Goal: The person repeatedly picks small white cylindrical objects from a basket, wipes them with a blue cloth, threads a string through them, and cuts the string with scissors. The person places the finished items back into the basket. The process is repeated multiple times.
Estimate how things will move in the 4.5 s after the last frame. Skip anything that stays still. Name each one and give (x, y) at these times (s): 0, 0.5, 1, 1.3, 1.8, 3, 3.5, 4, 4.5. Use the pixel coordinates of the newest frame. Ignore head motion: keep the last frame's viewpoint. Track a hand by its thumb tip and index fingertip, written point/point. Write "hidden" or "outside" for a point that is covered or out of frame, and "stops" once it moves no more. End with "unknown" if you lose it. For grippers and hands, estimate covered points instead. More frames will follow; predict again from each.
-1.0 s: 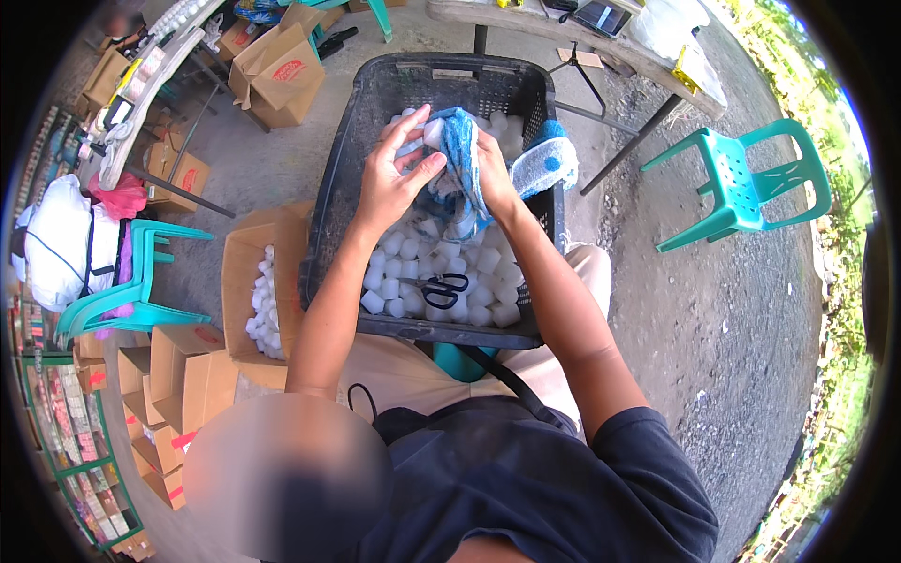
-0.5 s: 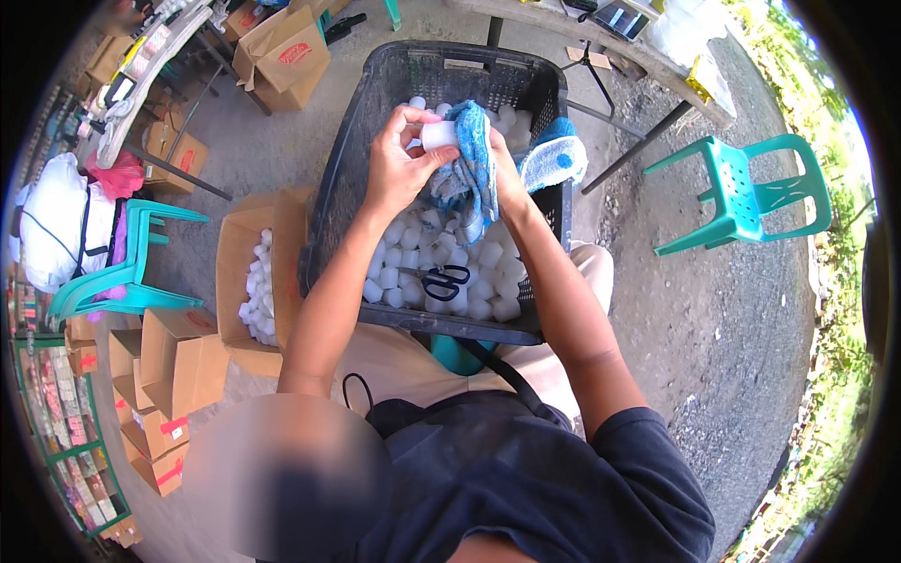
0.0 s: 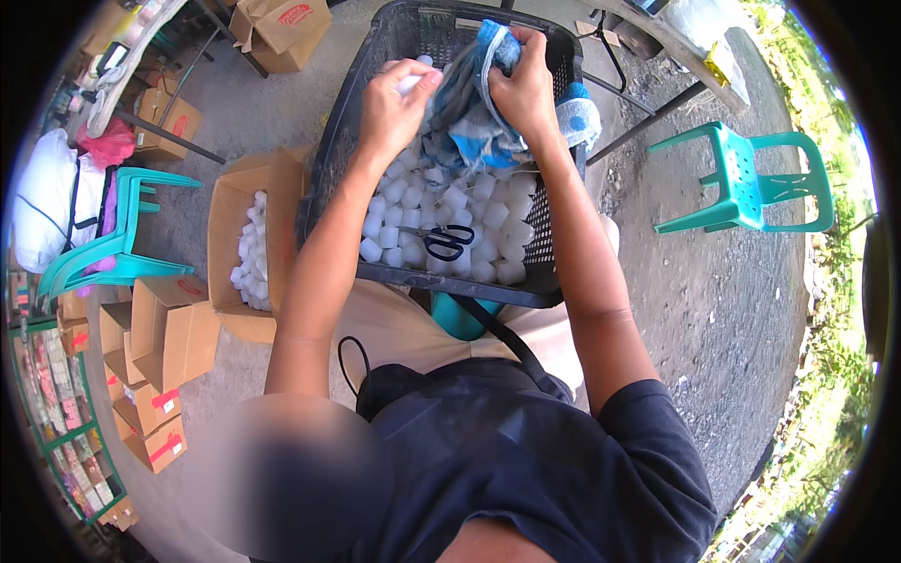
small white cylinder: (411, 83) (408, 135) (395, 135) (403, 137) (409, 135) (416, 89) (422, 91) (425, 91) (433, 96)
white string: hidden (524, 167) (465, 79) (440, 106) (443, 110) (448, 99) (451, 99) (451, 102) (452, 112)
left hand: (440, 78)/(434, 80) (439, 99)/(441, 110) (432, 108)/(433, 123) (437, 108)/(434, 132) (439, 97)/(429, 132) (403, 66)/(420, 74) (412, 71)/(428, 77) (418, 70)/(429, 77) (433, 82)/(436, 83)
right hand: (489, 70)/(502, 48) (462, 173)/(458, 170) (502, 101)/(501, 78) (447, 125)/(438, 78) (463, 112)/(462, 108) (459, 106)/(469, 103) (461, 105)/(470, 104) (452, 106)/(461, 105) (455, 110)/(455, 92)

